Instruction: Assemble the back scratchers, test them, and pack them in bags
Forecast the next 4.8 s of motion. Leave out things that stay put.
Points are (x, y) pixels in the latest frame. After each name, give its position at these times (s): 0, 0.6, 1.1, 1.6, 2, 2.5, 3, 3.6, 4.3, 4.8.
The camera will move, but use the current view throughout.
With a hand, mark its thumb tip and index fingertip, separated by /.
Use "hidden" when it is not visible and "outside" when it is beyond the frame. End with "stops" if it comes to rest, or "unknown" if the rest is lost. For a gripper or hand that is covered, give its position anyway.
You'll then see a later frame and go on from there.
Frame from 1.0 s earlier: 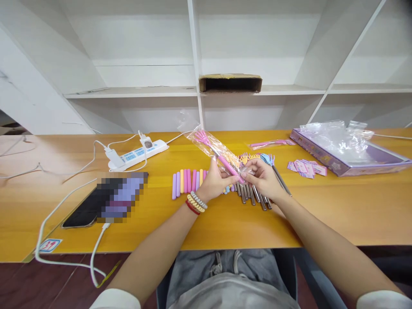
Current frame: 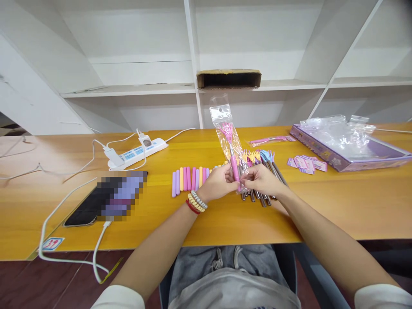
pink back scratcher: (232, 157) (235, 156) (237, 152) (234, 151) (236, 154) (237, 154) (236, 161) (239, 163) (235, 188) (225, 196)
clear plastic bag: (229, 143) (236, 144) (237, 136) (233, 136) (237, 138) (240, 140) (236, 158) (241, 162) (238, 186) (227, 193)
left hand: (242, 186)/(240, 177) (240, 186)/(242, 170) (243, 183)/(243, 167) unknown
right hand: (243, 184)/(240, 187) (242, 187)/(245, 189) (246, 183)/(244, 185) (247, 183)/(245, 183) (243, 185)/(243, 188) (248, 185)/(240, 187) (241, 173)/(244, 172) (241, 168)/(242, 168) (237, 182)/(235, 179) (235, 183)/(238, 180)

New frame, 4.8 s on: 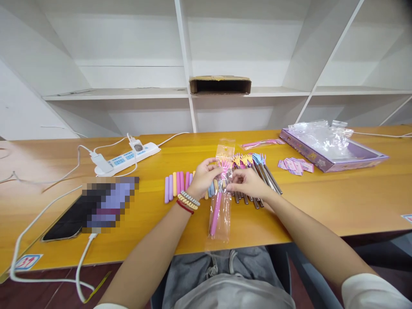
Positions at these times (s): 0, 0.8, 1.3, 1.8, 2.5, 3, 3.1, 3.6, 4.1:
pink back scratcher: (219, 200) (215, 202) (217, 212) stops
clear plastic bag: (221, 197) (218, 199) (220, 210) (220, 211) stops
pink paper label: hidden hidden (250, 160) (252, 157) (251, 160) (250, 160) (250, 162) (247, 167) (245, 169)
left hand: (225, 168)/(219, 161) (222, 171)/(219, 164) (232, 182)/(231, 173) (236, 186)/(235, 176) stops
right hand: (229, 187)/(232, 184) (287, 160)/(294, 163) (247, 164)/(245, 164) (247, 161)/(248, 157) (246, 164)/(248, 159) (245, 166)/(248, 159) (245, 166)/(247, 160) (249, 159)/(245, 161) (250, 166)/(247, 162)

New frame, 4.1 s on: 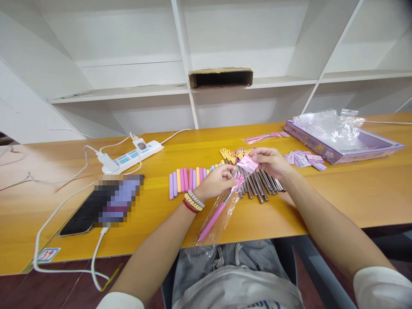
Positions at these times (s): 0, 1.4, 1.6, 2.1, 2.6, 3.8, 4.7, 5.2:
pink back scratcher: (221, 209) (220, 207) (221, 208) (220, 208) (220, 207) (223, 200) (250, 152) (257, 139)
clear plastic bag: (223, 208) (223, 207) (223, 208) (223, 208) (222, 207) (226, 197) (252, 152) (260, 139)
pink paper label: (248, 164) (244, 164) (245, 164) (244, 166) (244, 164) (231, 148) (269, 137) (280, 134)
left hand: (239, 182)/(238, 171) (238, 180)/(237, 170) (239, 182)/(238, 170) (239, 183)/(240, 171) (238, 181)/(238, 169) (232, 167)/(227, 155) (207, 154)/(206, 153) (211, 156)/(210, 154)
right hand: (253, 160)/(250, 156) (245, 167)/(242, 154) (242, 166)/(244, 167) (243, 166)/(241, 167) (247, 171)/(242, 169) (228, 184)/(233, 188) unknown

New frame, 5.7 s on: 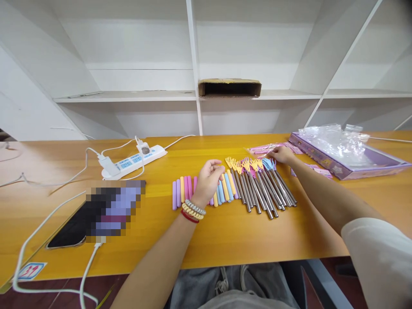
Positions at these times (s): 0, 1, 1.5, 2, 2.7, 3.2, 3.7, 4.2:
left hand: (223, 167)/(222, 164) (227, 176)/(228, 173) (230, 181)/(231, 178) (233, 183)/(234, 179) (234, 184)/(237, 180) (235, 184)/(238, 180) (235, 186)/(227, 175) (237, 189)/(228, 175)
right hand: (269, 153)/(272, 156) (308, 163)/(306, 160) (298, 168)/(307, 167) (298, 165)/(305, 164) (291, 171)/(301, 162) (297, 166)/(299, 161) (269, 168)/(275, 173) (267, 170)/(274, 175)

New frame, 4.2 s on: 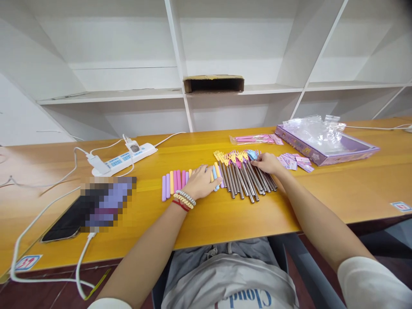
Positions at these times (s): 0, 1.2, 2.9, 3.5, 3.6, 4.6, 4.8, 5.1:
light blue handle grip: hidden hidden (196, 151) (209, 165) (210, 165) (207, 162) stops
metal scratcher rod with blue claw: (264, 172) (264, 172) (257, 155) (254, 153) (255, 153) (253, 154) stops
left hand: (221, 179)/(215, 168) (222, 192)/(219, 164) (200, 154)/(204, 158) (217, 167)/(212, 164) (218, 168)/(213, 165) (213, 163)/(210, 163) stops
right hand: (251, 162)/(258, 166) (251, 162)/(258, 166) (257, 147)/(260, 149) (258, 149)/(260, 149) (259, 150)/(260, 150) stops

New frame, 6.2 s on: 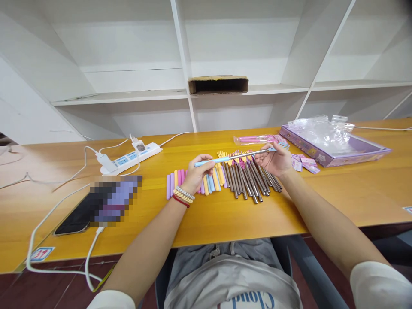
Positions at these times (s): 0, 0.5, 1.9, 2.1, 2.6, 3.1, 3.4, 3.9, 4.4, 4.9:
light blue handle grip: (212, 161) (212, 163) (212, 170) (213, 170) (215, 171) (220, 175) (220, 172) (201, 154) (189, 156) (145, 151)
metal scratcher rod with blue claw: (255, 153) (251, 154) (241, 164) (241, 165) (240, 167) (241, 169) (242, 166) (227, 155) (220, 161) (219, 147)
left hand: (214, 163)/(212, 160) (209, 165)/(209, 162) (217, 170)/(216, 171) (218, 170)/(216, 172) (220, 171)/(218, 172) (224, 179)/(224, 175) (224, 175)/(223, 172) (205, 156)/(193, 147) (212, 158)/(210, 158) (165, 147)/(161, 149)
right hand: (272, 143)/(263, 149) (278, 139)/(268, 145) (249, 165)/(249, 164) (246, 166)/(246, 165) (242, 166)/(243, 166) (242, 164)/(243, 165) (249, 156)/(245, 156) (232, 155)/(237, 151) (226, 163)/(227, 160) (266, 144)/(269, 141)

